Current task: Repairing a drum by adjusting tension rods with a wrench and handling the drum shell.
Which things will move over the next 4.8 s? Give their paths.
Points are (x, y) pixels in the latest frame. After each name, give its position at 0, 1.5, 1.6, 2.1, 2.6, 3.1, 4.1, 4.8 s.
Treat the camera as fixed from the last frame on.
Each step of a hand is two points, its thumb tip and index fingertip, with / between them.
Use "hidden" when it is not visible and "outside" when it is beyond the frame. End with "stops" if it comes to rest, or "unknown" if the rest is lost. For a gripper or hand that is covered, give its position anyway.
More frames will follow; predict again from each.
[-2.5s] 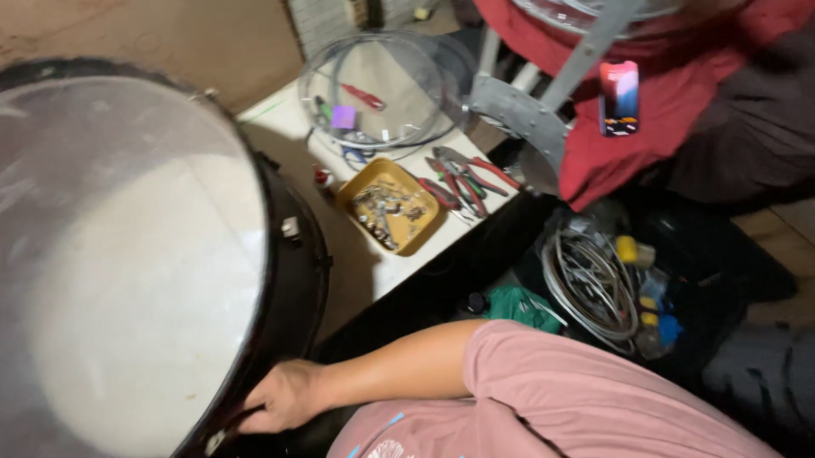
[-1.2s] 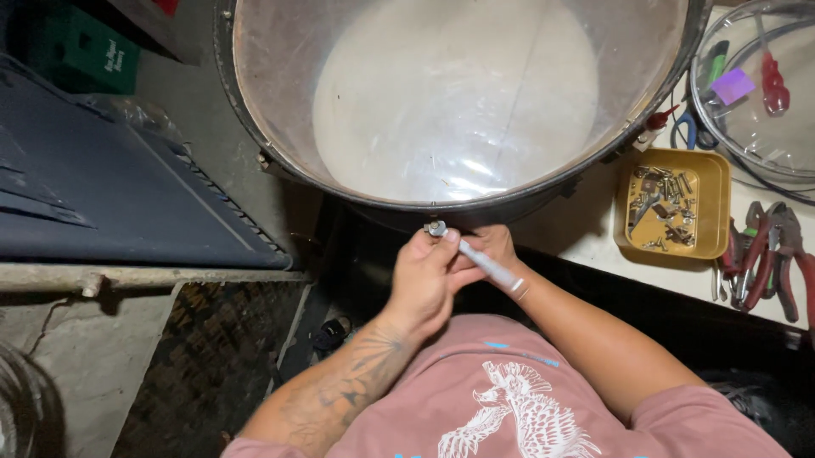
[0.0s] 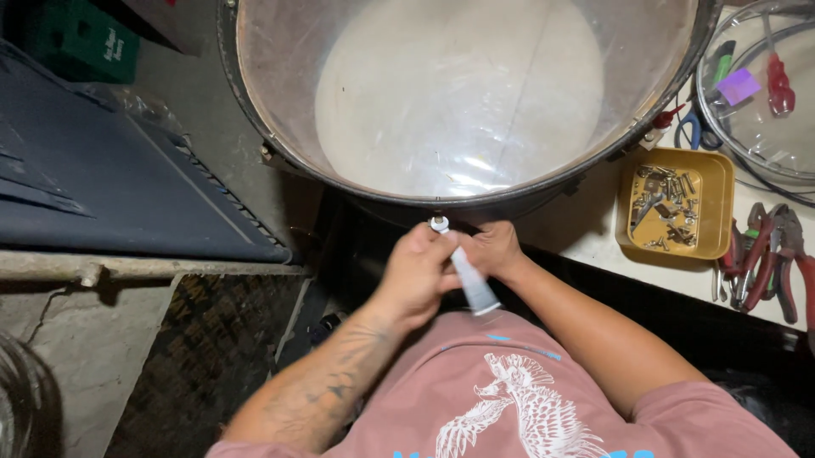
large black drum with clear head: (461, 76) (461, 67) (463, 67) (459, 67) (461, 63) (463, 79) (467, 88) (451, 137)
silver combination wrench: (463, 267) (441, 270) (423, 236) (449, 274) (465, 263) (424, 249) (418, 230) (438, 250)
left hand: (454, 237)/(455, 235) (453, 241)/(451, 247) (426, 244)/(426, 242) (449, 248)/(449, 245) (456, 227)/(460, 232) (426, 253)/(425, 245) (423, 234)/(420, 231) (397, 248)/(401, 249)
right hand: (452, 233)/(456, 218) (451, 230)/(449, 214) (447, 229)/(446, 215) (453, 229)/(449, 216) (455, 231)/(457, 223) (442, 229)/(442, 218) (442, 222)/(439, 216) (424, 212)/(425, 208)

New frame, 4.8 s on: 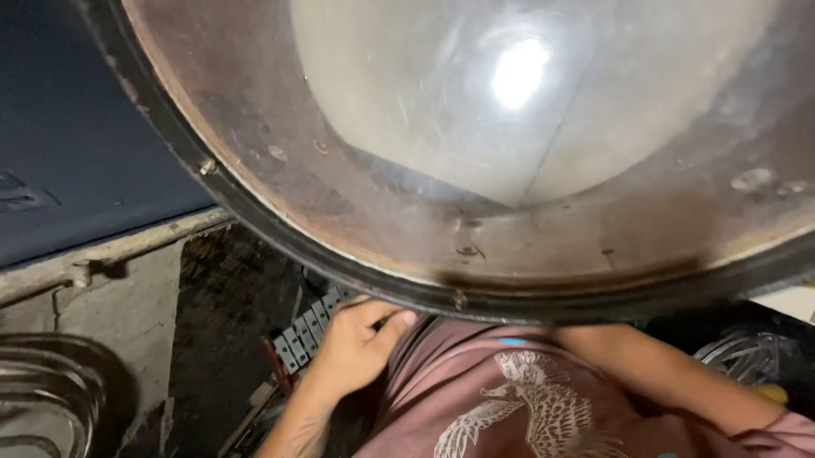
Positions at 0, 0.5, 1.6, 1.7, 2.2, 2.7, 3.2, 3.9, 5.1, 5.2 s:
large black drum with clear head: (497, 121) (548, 120) (545, 120) (551, 104) outside (534, 72) (532, 111) (518, 47) (523, 97) (516, 87)
silver combination wrench: (460, 372) (478, 382) (442, 361) (439, 359) (507, 374) (449, 401) (446, 378) (504, 377) (425, 379) (454, 378)
left hand: (409, 316)/(415, 304) (471, 360)/(481, 344) (439, 378)/(437, 352) (437, 375)/(440, 355) (490, 355)/(499, 338) (473, 392)/(488, 387) (450, 367)/(459, 346) (482, 347)/(491, 343) (433, 370)/(440, 348) (453, 365)/(459, 341)
right hand: (448, 241)/(450, 235) (462, 293)/(464, 284) (470, 310)/(473, 286) (471, 308)/(474, 283) (508, 249)/(511, 245) (456, 283)/(477, 270) (442, 306)/(461, 281) (497, 267)/(504, 258) (469, 298)/(467, 281) (476, 292)/(470, 274)

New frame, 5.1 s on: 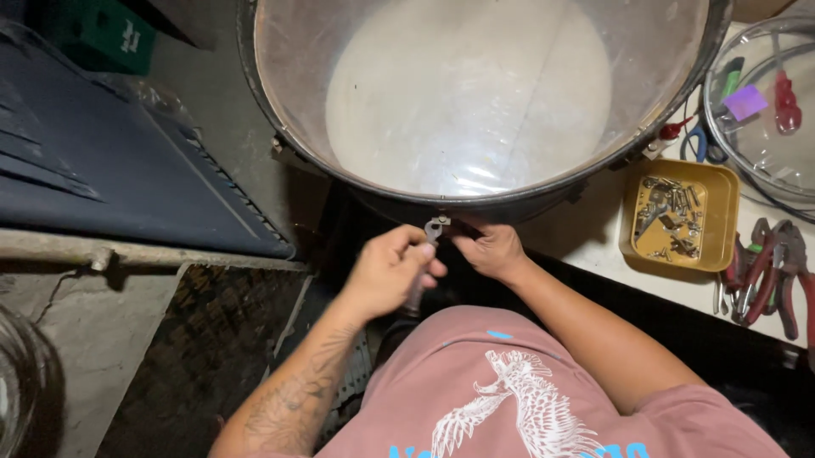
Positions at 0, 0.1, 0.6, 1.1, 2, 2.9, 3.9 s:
large black drum with clear head: (476, 76) (472, 76) (474, 76) (480, 75) (450, 28) (431, 53) (420, 62)
silver combination wrench: (422, 267) (444, 271) (492, 241) (433, 225) (291, 180) (240, 154) (211, 104)
left hand: (429, 250)/(433, 243) (444, 248)/(446, 244) (468, 223)/(472, 223) (431, 231)/(434, 228) (317, 166)/(318, 176) (271, 143)/(257, 159) (230, 105)/(235, 107)
right hand: (452, 235)/(449, 217) (456, 236)/(452, 218) (479, 239)/(470, 235) (453, 234)/(449, 219) (700, 87)/(692, 89) (600, 175)/(622, 216) (489, 230)/(491, 229)

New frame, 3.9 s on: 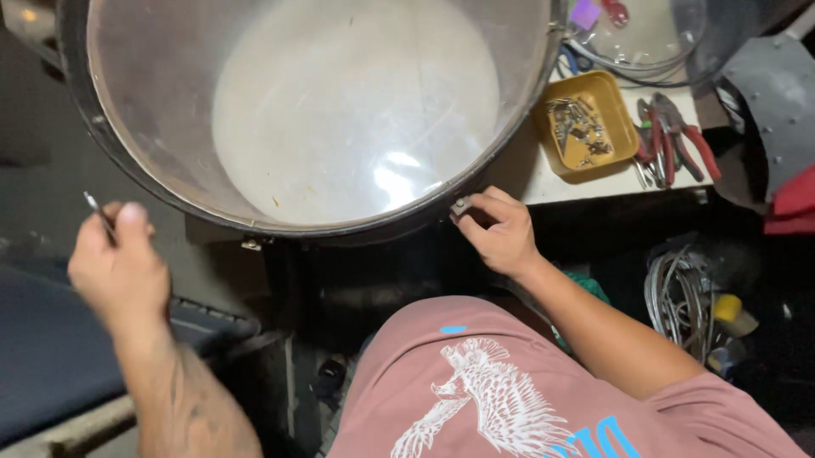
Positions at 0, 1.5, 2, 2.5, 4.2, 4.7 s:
large black drum with clear head: (318, 83) (409, 98) (403, 67) (404, 48) (358, 21) (351, 37)
silver combination wrench: (104, 220) (504, 219) (460, 221) (486, 245) hidden hidden
left hand: (129, 212)/(135, 211) (487, 210)/(485, 207) (470, 214)/(471, 216) (472, 221)/(459, 221) unknown
right hand: (457, 211)/(459, 208) (453, 212)/(449, 208) (454, 211)/(449, 204) (465, 205)/(453, 200) (479, 201)/(459, 194) (479, 204)/(459, 197)

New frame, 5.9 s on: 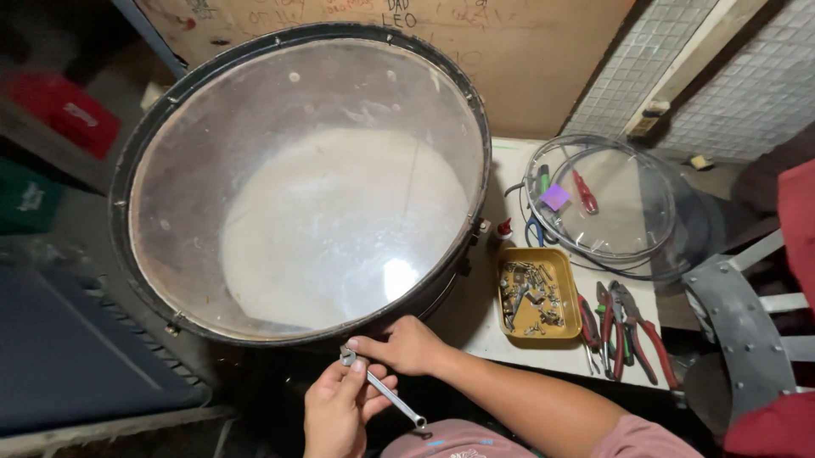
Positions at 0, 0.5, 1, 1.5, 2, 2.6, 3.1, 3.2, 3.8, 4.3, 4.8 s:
large black drum with clear head: (303, 188) (313, 181) (300, 196) (313, 219) (317, 218) (321, 220) (320, 218) (323, 217) (315, 217) stops
silver combination wrench: (385, 389) (391, 377) (321, 358) (357, 394) (391, 365) (329, 363) (383, 379) (388, 365) (331, 356) (382, 378) (362, 394)
left hand: (360, 361)/(369, 364) (361, 346)/(371, 354) (321, 365)/(326, 366) (355, 367)/(363, 363) (362, 348)/(372, 345) (322, 370)/(327, 363) (363, 359)/(368, 358) (363, 351)/(368, 352) (325, 367)/(322, 365) (358, 357)/(366, 357) (353, 358)/(357, 363)
right hand: (352, 342)/(363, 357) (359, 332)/(383, 357) (355, 342)/(377, 366) (361, 360)/(354, 349) (383, 362)/(373, 353) (351, 358)/(354, 353) (374, 363)/(376, 359) (379, 361)/(381, 359) (363, 362)/(354, 342) (370, 374)/(365, 341) (372, 361)/(365, 341)

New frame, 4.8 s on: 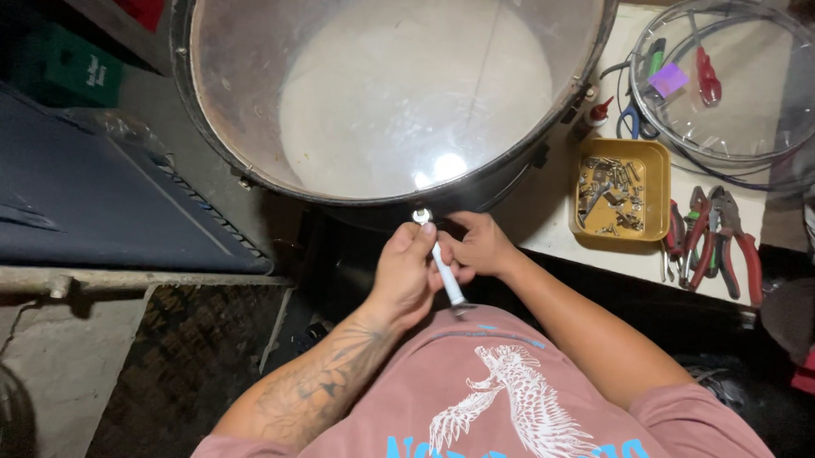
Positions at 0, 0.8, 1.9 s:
silver combination wrench: (441, 261) (409, 220) (465, 245)
left hand: (434, 225)/(437, 231) (408, 232)/(399, 229) (441, 219)/(448, 227)

